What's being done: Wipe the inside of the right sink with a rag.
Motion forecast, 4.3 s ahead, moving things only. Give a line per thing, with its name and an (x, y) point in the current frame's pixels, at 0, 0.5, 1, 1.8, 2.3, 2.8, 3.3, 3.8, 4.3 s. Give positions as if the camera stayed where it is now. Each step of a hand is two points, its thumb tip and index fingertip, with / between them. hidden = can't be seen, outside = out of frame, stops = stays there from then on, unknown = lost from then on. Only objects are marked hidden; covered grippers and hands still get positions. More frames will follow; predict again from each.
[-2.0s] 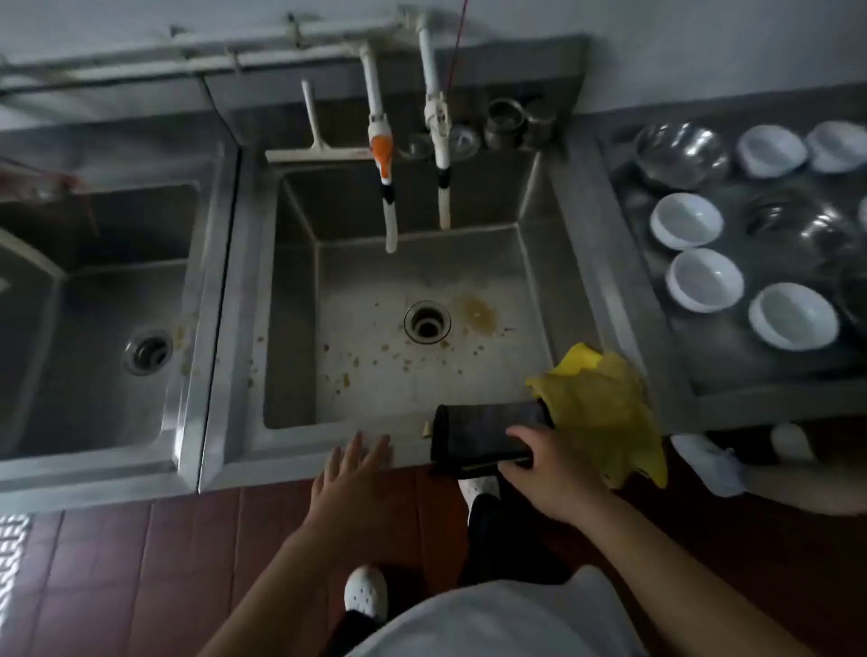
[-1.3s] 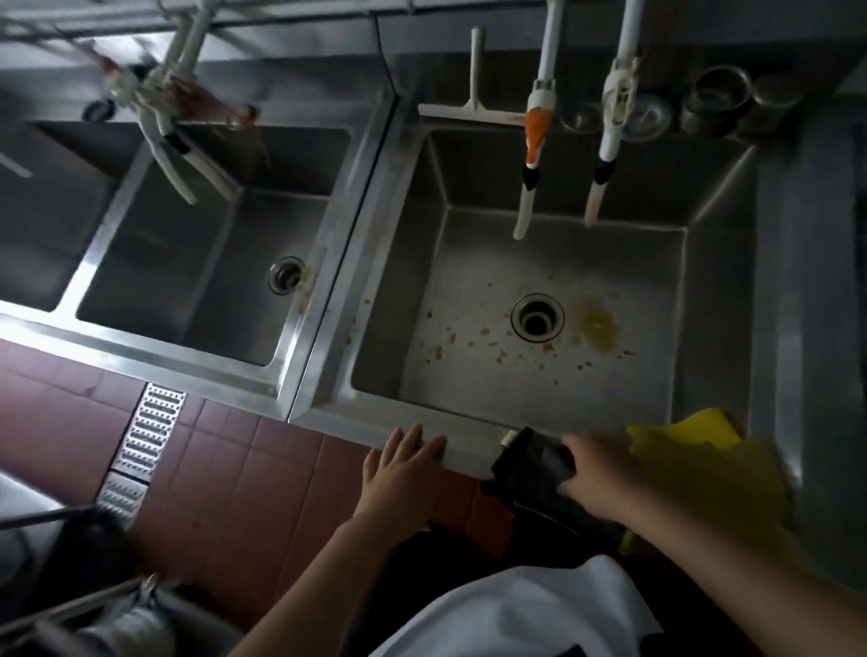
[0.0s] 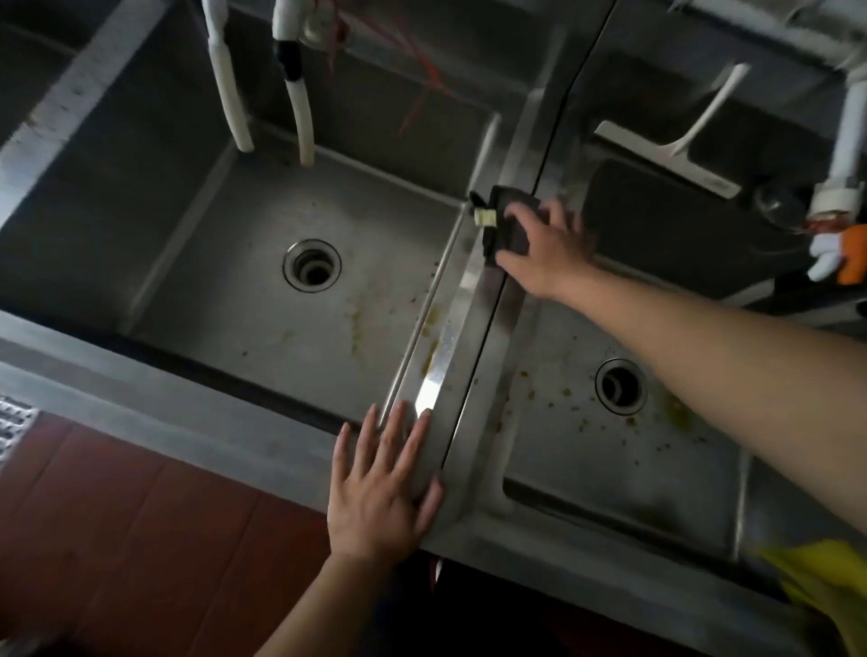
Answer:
dark gray rag: (509, 225) (508, 321) (484, 415) (470, 348) (524, 507) (521, 522) (604, 341) (568, 257) (512, 434)
left hand: (437, 476)/(420, 412) (436, 476)/(421, 415) (427, 473)/(408, 418) (395, 475)/(391, 421) (373, 465)/(405, 428) (504, 381)/(511, 324) (563, 275)/(554, 231) (552, 283)/(546, 240) (554, 282)/(547, 238)
right hand: (497, 255)/(506, 215) (467, 343)/(496, 288) (449, 440)/(482, 382) (422, 384)/(429, 326) (523, 545)/(501, 490) (535, 550)/(512, 491) (618, 317)/(605, 320) (533, 267)/(541, 245) (519, 483)/(496, 459)

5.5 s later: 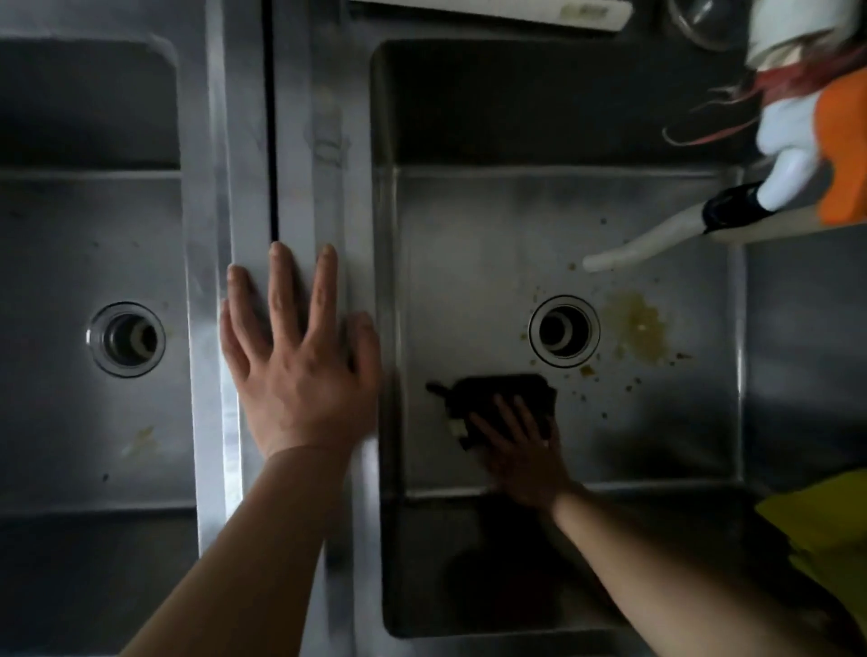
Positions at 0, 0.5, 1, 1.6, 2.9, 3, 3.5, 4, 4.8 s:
dark gray rag: (500, 409) (516, 248) (582, 418) (714, 358) (646, 341) (645, 360) (577, 246) (616, 412) (589, 359)
left hand: (361, 318)/(321, 250) (364, 319)/(322, 252) (374, 320)/(331, 254) (518, 437)/(518, 385) (499, 421)/(492, 373) (498, 420)/(491, 372) (500, 422)/(492, 374) (503, 421)/(491, 372) (612, 396)/(608, 353)
right hand: (481, 453)/(475, 412) (476, 301)/(485, 252) (546, 450)/(554, 413) (644, 359)/(687, 338) (596, 374)/(616, 331) (593, 390)/(617, 354) (553, 294)/(550, 249) (562, 422)/(591, 391) (712, 503)/(697, 454)

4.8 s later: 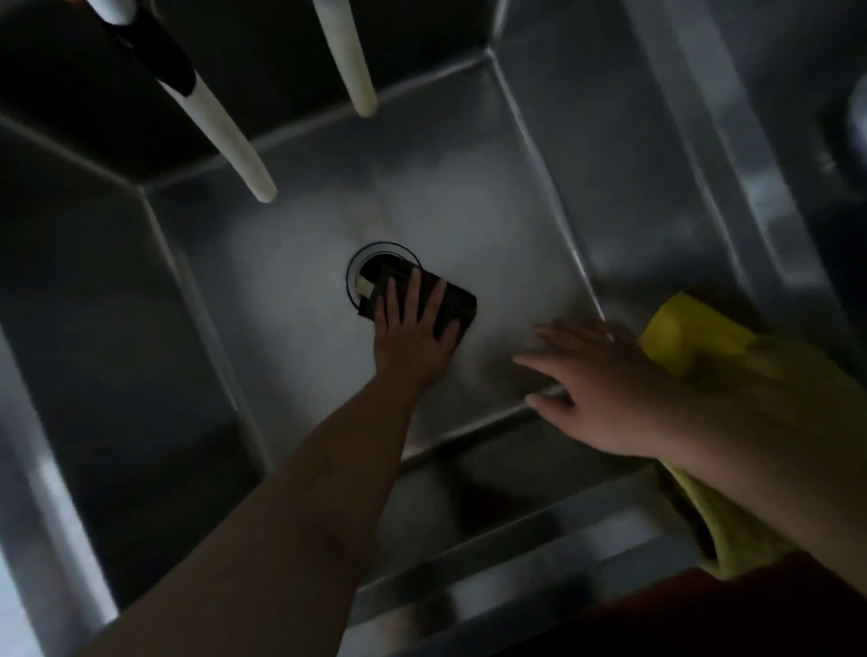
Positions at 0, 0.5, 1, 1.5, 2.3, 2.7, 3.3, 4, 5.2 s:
dark gray rag: (417, 298) (289, 409) (432, 377) (547, 312) (486, 99) (477, 87) (210, 214) (279, 372) (306, 433)
left hand: (454, 326)/(437, 284) (331, 431)/(302, 388) (455, 430)/(455, 400) (561, 382)/(571, 340) (519, 162)/(483, 76) (516, 142)/(480, 64) (261, 209)/(180, 215) (292, 432)/(316, 362) (343, 472)/(322, 406)
right hand: (520, 394)/(505, 349) (475, 462)/(470, 404) (693, 302)/(675, 227) (695, 285)/(671, 217) (689, 298)/(670, 242) (528, 310)/(515, 259) (451, 354)/(456, 310) (424, 469)/(447, 401) (476, 472)/(481, 393)

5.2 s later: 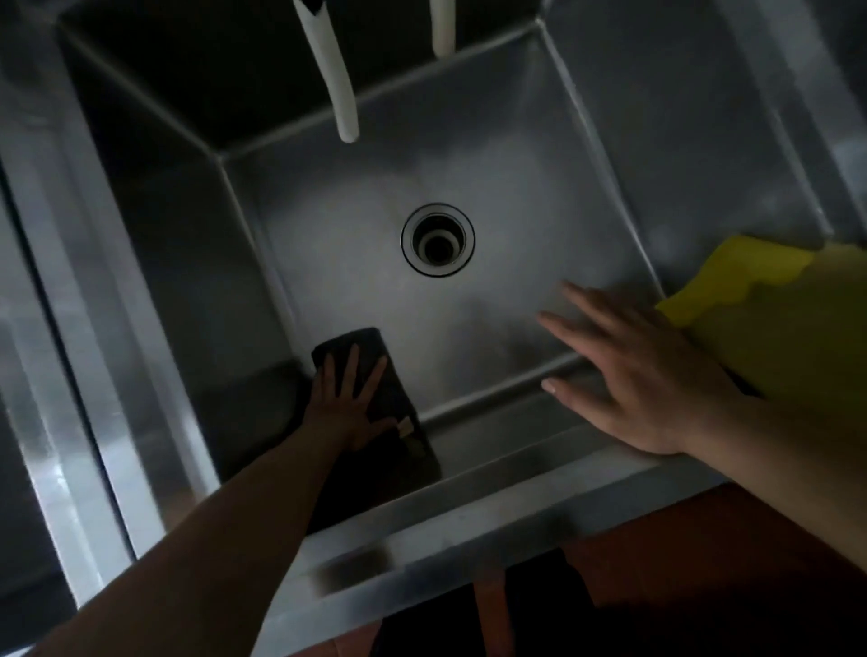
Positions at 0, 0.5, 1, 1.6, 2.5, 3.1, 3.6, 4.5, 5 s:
dark gray rag: (363, 382) (353, 218) (344, 165) (434, 359) (405, 139) (407, 332) (506, 269) (534, 88) (607, 258)
left hand: (397, 419)/(378, 357) (409, 215)/(355, 193) (396, 158)/(348, 137) (445, 407)/(461, 357) (451, 163)/(418, 119) (444, 361)/(421, 319) (562, 294)/(527, 249) (582, 120)/(560, 74) (630, 311)/(640, 255)
right hand: (549, 374)/(545, 316) (556, 375)/(556, 318) (556, 374)/(557, 309) (562, 375)/(558, 314) (570, 376)/(560, 308) (567, 377)/(558, 313) (595, 307)/(564, 228) (687, 122)/(670, 31) (708, 134)/(692, 72)

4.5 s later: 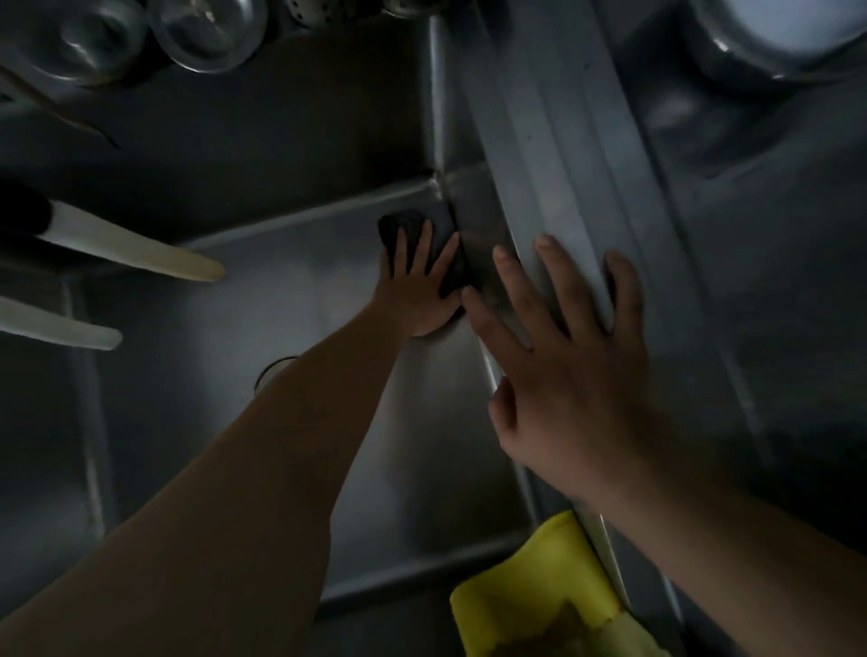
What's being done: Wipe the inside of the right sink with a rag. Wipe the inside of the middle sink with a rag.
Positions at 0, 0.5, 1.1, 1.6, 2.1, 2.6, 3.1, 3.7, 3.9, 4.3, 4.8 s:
dark gray rag: (420, 249) (474, 451) (248, 549) (263, 545) (94, 649) hidden hidden hidden hidden outside outside
left hand: (467, 289)/(451, 236) (490, 521)/(507, 456) (205, 629)/(268, 585) (254, 552)/(258, 523) outside/(84, 639) unknown
right hand: (501, 385)/(484, 284) (496, 431)/(491, 347) outside/(355, 652) outside/(360, 622) outside/(335, 627) unknown

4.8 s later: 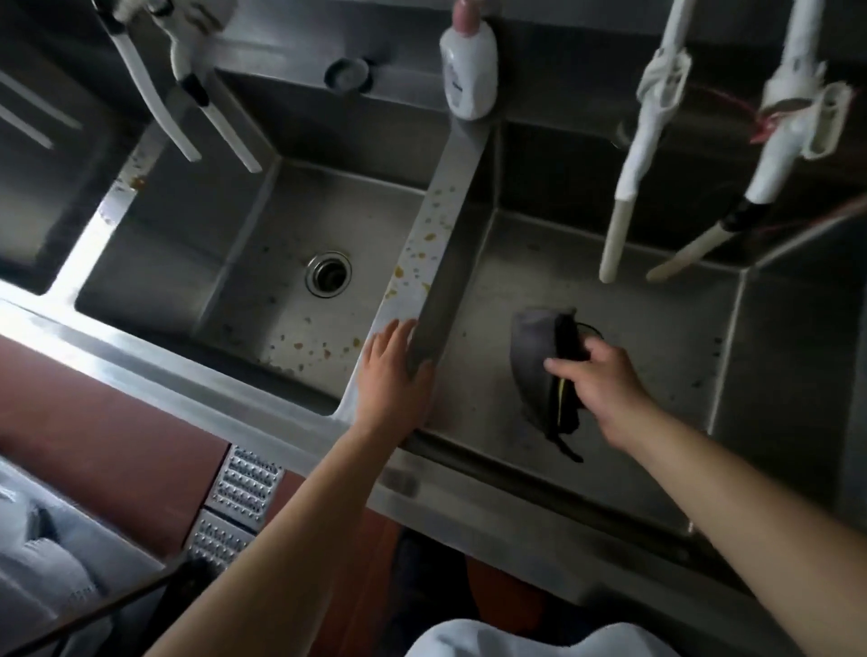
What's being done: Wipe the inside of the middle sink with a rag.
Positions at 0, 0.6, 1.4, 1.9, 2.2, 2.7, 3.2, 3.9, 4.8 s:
dark gray rag: (547, 370) (429, 197) (403, 483) (747, 631) outside (572, 419) (546, 279) (504, 264) (512, 255)
left hand: (427, 360)/(409, 316) (340, 400)/(349, 362) (340, 481)/(325, 434) (546, 520)/(553, 468) (567, 541)/(560, 506) (441, 330)/(429, 270) (450, 296)/(451, 246) (440, 296)/(450, 252) (436, 297)/(444, 241)
right hand: (544, 360)/(545, 340) (442, 205)/(429, 187) (432, 479)/(394, 487) outside/(707, 606) outside/(743, 608) (585, 415)/(576, 391) (515, 297)/(543, 271) (477, 281)/(493, 255) (485, 275)/(496, 246)

